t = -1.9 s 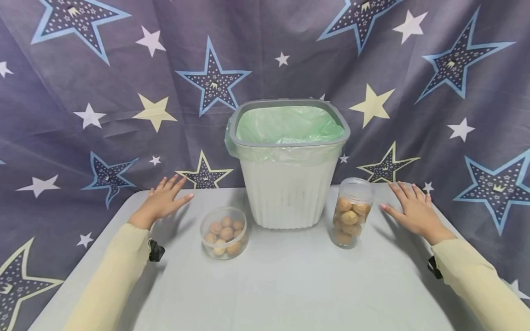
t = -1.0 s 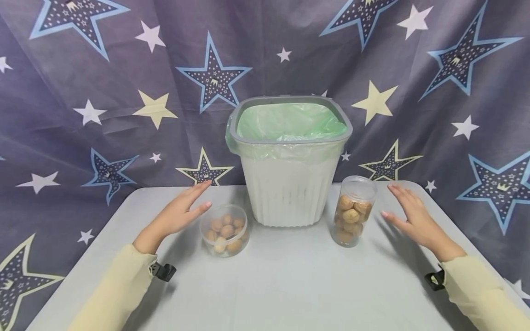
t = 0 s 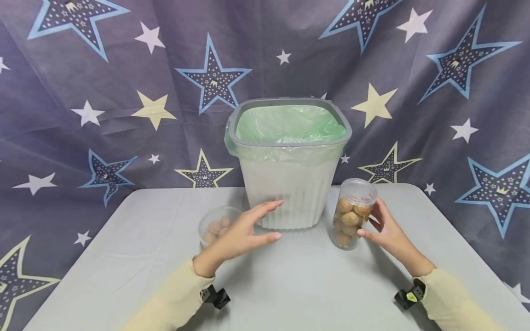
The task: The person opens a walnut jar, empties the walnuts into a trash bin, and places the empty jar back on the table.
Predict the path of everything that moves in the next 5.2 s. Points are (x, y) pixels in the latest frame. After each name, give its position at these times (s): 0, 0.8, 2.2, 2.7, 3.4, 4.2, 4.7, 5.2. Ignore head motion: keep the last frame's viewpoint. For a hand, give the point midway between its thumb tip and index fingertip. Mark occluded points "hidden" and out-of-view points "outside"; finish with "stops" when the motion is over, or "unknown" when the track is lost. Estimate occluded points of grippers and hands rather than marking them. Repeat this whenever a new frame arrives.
clear plastic jar of walnuts: (353, 216) (352, 217) (355, 217) (350, 225) (327, 240) (308, 249) (304, 249) (301, 246)
round clear plastic jar lid: (359, 191) (358, 191) (360, 194) (353, 201) (322, 221) (288, 237) (286, 237) (280, 233)
left hand: (276, 217) (331, 206) (347, 196) (340, 202) (318, 219) (289, 236) (287, 238) (281, 233)
right hand: (356, 210) (350, 216) (342, 224) (338, 231) (322, 250) (309, 255) (305, 256) (303, 253)

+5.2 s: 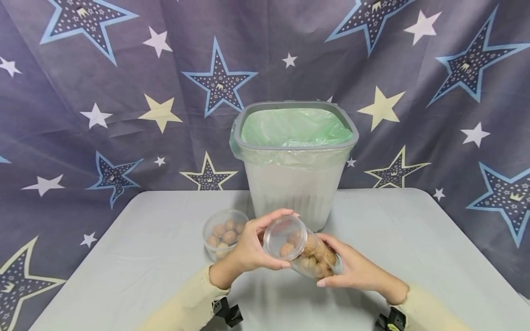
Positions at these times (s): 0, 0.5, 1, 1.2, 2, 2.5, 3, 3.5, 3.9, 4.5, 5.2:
clear plastic jar of walnuts: (306, 251) (303, 247) (304, 245) (307, 245) (306, 247) (305, 247) (306, 247) (304, 242) (306, 242) (306, 256) (310, 272)
round clear plastic jar lid: (285, 237) (283, 234) (280, 230) (280, 231) (277, 234) (275, 234) (276, 234) (274, 227) (274, 227) (275, 241) (275, 256)
left hand: (286, 237) (284, 233) (280, 228) (281, 228) (278, 232) (276, 231) (277, 231) (275, 225) (271, 224) (264, 234) (267, 247)

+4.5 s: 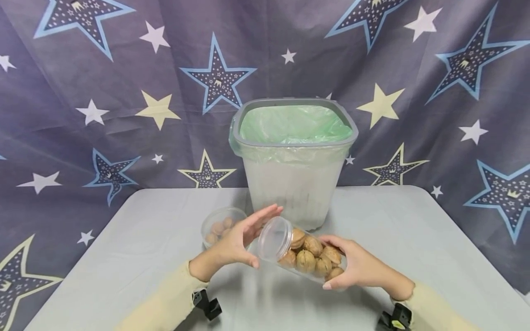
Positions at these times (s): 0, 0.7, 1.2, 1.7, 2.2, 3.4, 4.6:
clear plastic jar of walnuts: (306, 254) (309, 269) (309, 266) (306, 253) (304, 243) (307, 242) (309, 268)
round clear plastic jar lid: (274, 239) (274, 253) (272, 248) (273, 238) (273, 229) (275, 228) (275, 253)
left hand: (263, 231) (267, 245) (267, 241) (266, 234) (265, 225) (264, 220) (269, 248)
right hand: (313, 262) (318, 277) (316, 271) (312, 261) (310, 252) (314, 252) (316, 274)

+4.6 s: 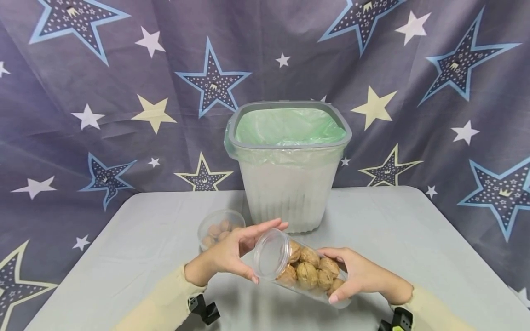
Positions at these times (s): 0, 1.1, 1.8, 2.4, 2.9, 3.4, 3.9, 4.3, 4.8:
clear plastic jar of walnuts: (305, 269) (303, 255) (306, 244) (306, 244) (306, 252) (302, 263) (301, 269) (301, 268) (302, 255)
round clear plastic jar lid: (271, 254) (272, 242) (272, 230) (272, 230) (271, 239) (270, 250) (268, 256) (268, 255) (270, 241)
left hand: (264, 250) (265, 238) (267, 229) (267, 229) (258, 229) (255, 244) (259, 252) (258, 248) (260, 236)
right hand: (312, 274) (310, 261) (312, 252) (311, 253) (310, 260) (311, 270) (309, 274) (309, 274) (308, 264)

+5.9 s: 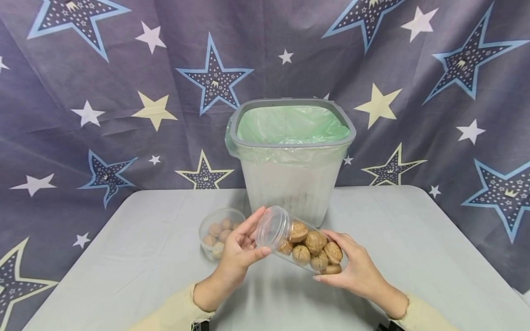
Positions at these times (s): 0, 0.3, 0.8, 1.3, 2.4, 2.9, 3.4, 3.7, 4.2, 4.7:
clear plastic jar of walnuts: (306, 244) (307, 244) (308, 243) (311, 244) (320, 237) (322, 237) (325, 237) (326, 235) (331, 230) (343, 221)
round clear plastic jar lid: (272, 228) (267, 226) (262, 225) (259, 224) (266, 249) (275, 273) (278, 282) (278, 282) (278, 286) (279, 290)
left hand: (262, 227) (258, 225) (253, 224) (251, 223) (260, 246) (269, 268) (272, 274) (272, 276) (274, 279) (267, 259)
right hand: (310, 253) (311, 253) (313, 253) (317, 252) (329, 247) (330, 245) (332, 245) (334, 244) (339, 240) (350, 231)

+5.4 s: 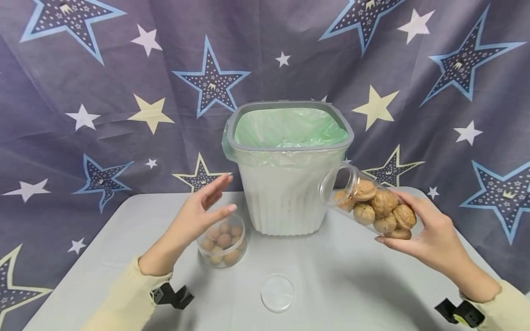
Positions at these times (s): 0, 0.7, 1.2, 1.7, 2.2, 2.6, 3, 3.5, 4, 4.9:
clear plastic jar of walnuts: (370, 203) (389, 170) (383, 145) (386, 118) (379, 111) (377, 107) (360, 106) (355, 100) (354, 100) (357, 97)
left hand: (226, 190) (224, 141) (231, 126) (237, 124) (239, 122) stops
right hand: (379, 215) (398, 187) (395, 161) (398, 134) (388, 124) (385, 121) (370, 118) (370, 108) (368, 107) (371, 101)

